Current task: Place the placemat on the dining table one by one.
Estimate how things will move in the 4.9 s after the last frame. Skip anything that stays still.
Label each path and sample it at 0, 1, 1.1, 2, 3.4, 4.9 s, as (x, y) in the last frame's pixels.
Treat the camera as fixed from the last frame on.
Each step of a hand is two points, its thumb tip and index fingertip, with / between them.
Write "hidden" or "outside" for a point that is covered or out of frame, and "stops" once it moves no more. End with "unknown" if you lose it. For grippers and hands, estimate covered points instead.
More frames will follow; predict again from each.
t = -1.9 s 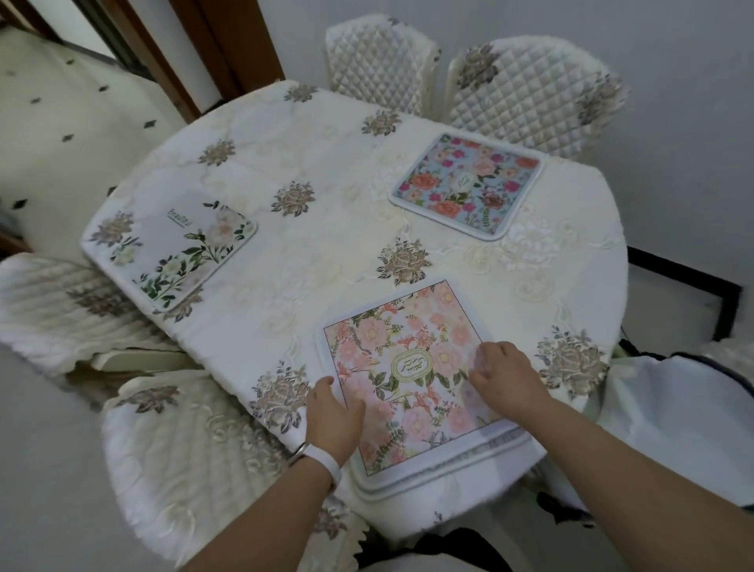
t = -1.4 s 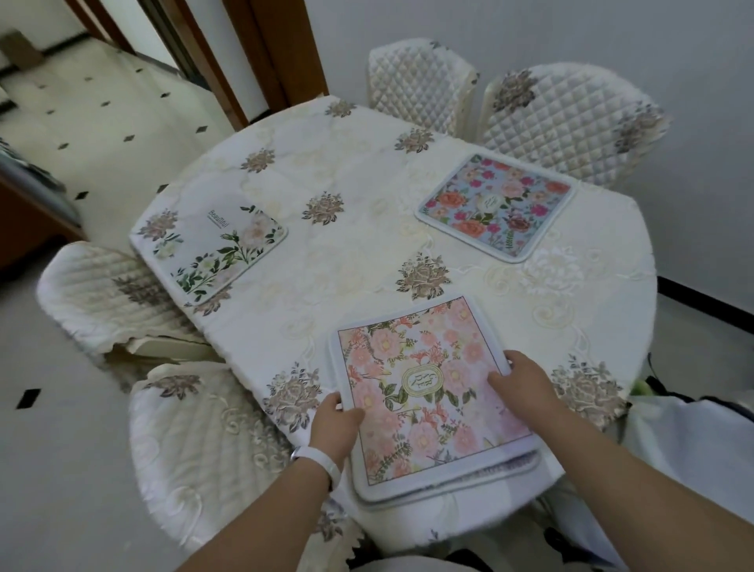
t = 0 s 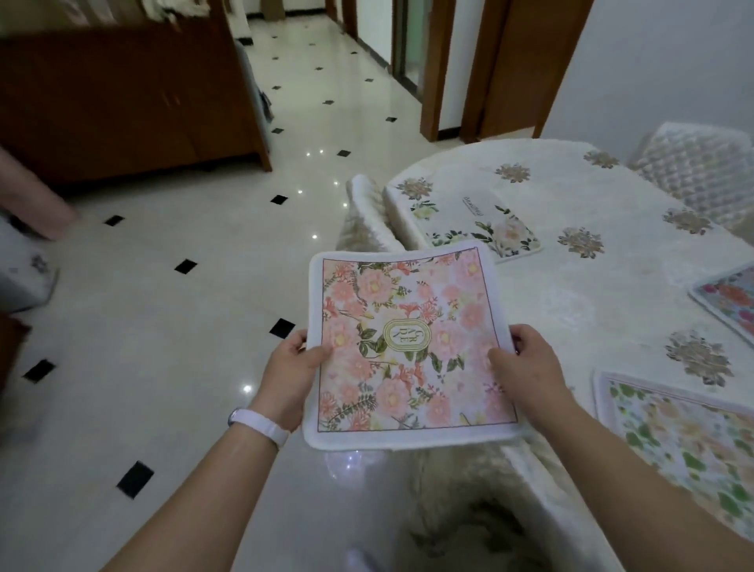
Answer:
pink floral placemat: (408, 343) (259, 244) (258, 222) (219, 136) (323, 71) (446, 48)
left hand: (331, 347)/(332, 335) (200, 265)/(200, 262) (205, 240)/(203, 238) (178, 143)/(180, 143) (298, 70)/(300, 71) (433, 39)/(435, 38)
right hand: (496, 350)/(494, 337) (314, 232)/(312, 224) (310, 215)/(309, 206) (257, 134)/(256, 128) (345, 76)/(347, 75) (458, 57)/(462, 57)

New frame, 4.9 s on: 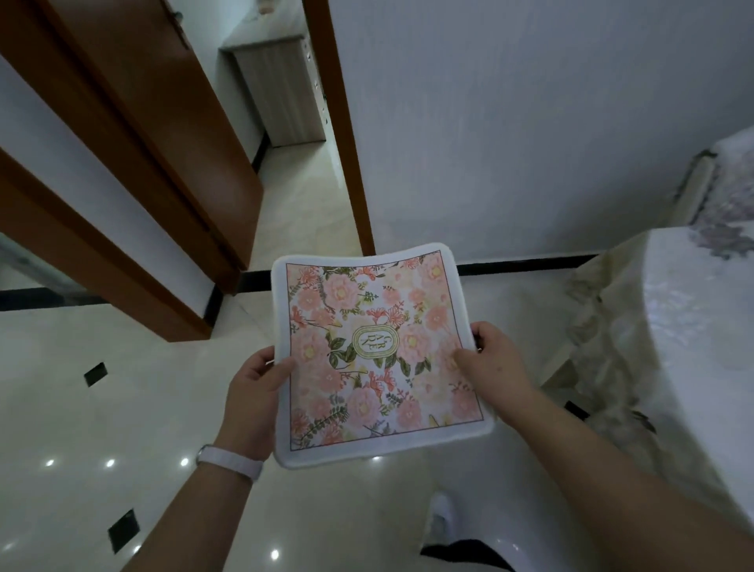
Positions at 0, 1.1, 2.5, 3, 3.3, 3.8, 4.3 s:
pink floral placemat: (375, 349) (463, 144) (707, 108) outside outside outside outside
left hand: (290, 360)/(294, 351) (408, 129)/(412, 127) (664, 71)/(668, 75) outside outside outside outside
right hand: (457, 347)/(455, 336) (513, 153)/(518, 144) outside outside outside outside outside

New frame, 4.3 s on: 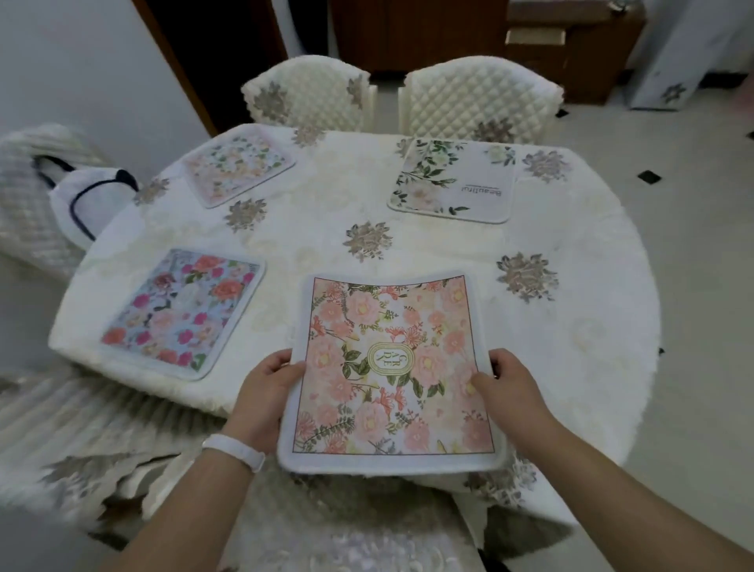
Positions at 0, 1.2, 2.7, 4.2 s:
left hand: (303, 364)/(308, 358) (334, 336)/(332, 318) (380, 341)/(386, 315) (335, 387)/(336, 351)
right hand: (475, 370)/(472, 364) (460, 385)/(477, 364) (411, 346)/(422, 321) (432, 411)/(450, 378)

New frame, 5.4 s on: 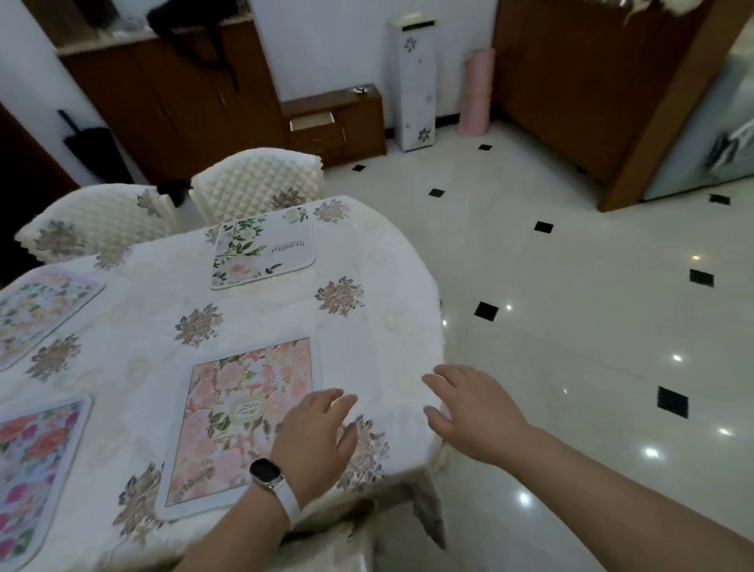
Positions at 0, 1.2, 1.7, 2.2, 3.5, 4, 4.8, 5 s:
left hand: (351, 426)/(350, 409) (557, 217)/(552, 217) (541, 167)/(538, 166) (513, 110)/(503, 113) (305, 134)/(296, 138) (253, 130)/(244, 135) (163, 149)/(156, 160) (126, 153)/(118, 165)
right hand: (430, 408)/(430, 384) (619, 210)/(614, 208) (594, 153)/(587, 156) (552, 101)/(540, 108) (318, 108)/(310, 120) (261, 108)/(251, 113) (162, 123)/(157, 135) (125, 130)/(114, 137)

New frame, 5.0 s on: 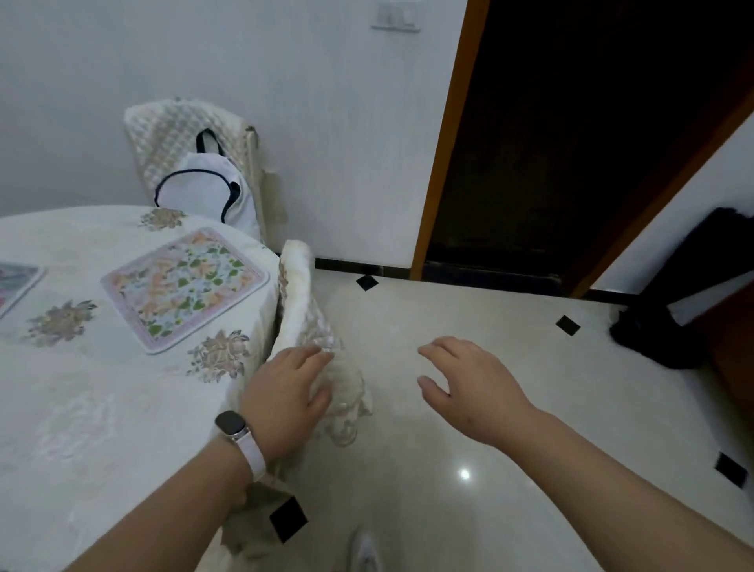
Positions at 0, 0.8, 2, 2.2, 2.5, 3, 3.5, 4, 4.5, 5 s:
green-leaf and peach flower placemat with lettered border: (185, 287) (185, 287) (185, 287) (191, 284) (191, 284) (176, 298) (170, 331) stops
left hand: (326, 385)/(325, 362) (301, 243)/(287, 242) (169, 305)/(155, 306) (149, 318)/(131, 323) (146, 322)/(127, 334) (138, 348)/(144, 351) (158, 390)/(163, 396) (174, 396)/(152, 409) (140, 344)/(112, 348) (115, 338)/(79, 343)
right hand: (421, 374)/(420, 345) (346, 217)/(335, 209) (234, 246)/(234, 242) (230, 249)/(240, 244) (227, 250)/(233, 258) (219, 261)/(211, 263) (216, 286)/(207, 289) (215, 291)/(201, 282) (149, 332)/(124, 328) (127, 333)/(102, 325)

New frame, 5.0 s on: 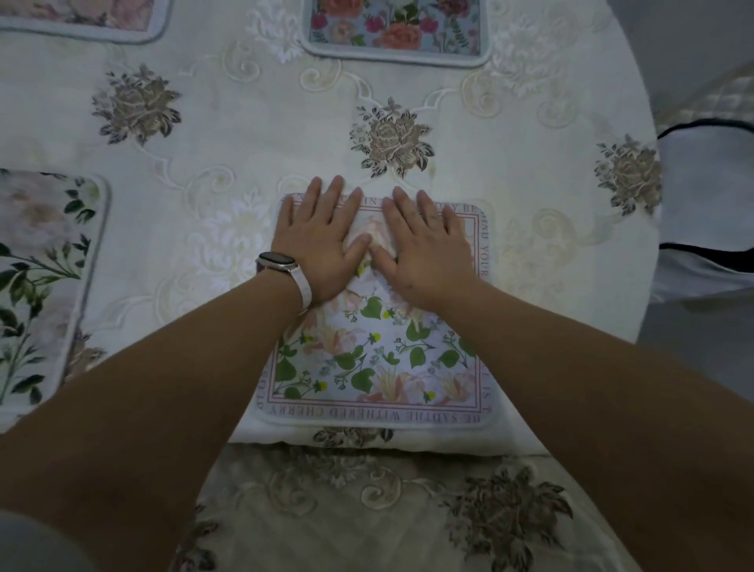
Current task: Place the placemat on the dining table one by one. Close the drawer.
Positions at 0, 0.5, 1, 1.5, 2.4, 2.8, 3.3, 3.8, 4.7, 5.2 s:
left hand: (365, 231)/(355, 185) (346, 289)/(322, 242) (359, 301)/(340, 253) (356, 376)/(353, 321) (294, 383)/(280, 313) (290, 432)/(292, 367) outside/(298, 487) outside unknown
right hand: (376, 243)/(390, 197) (404, 287)/(418, 242) (404, 305)/(419, 263) (387, 373)/(403, 315) (461, 380)/(479, 326) (459, 359)/(458, 309) (459, 452)/(428, 378) outside unknown

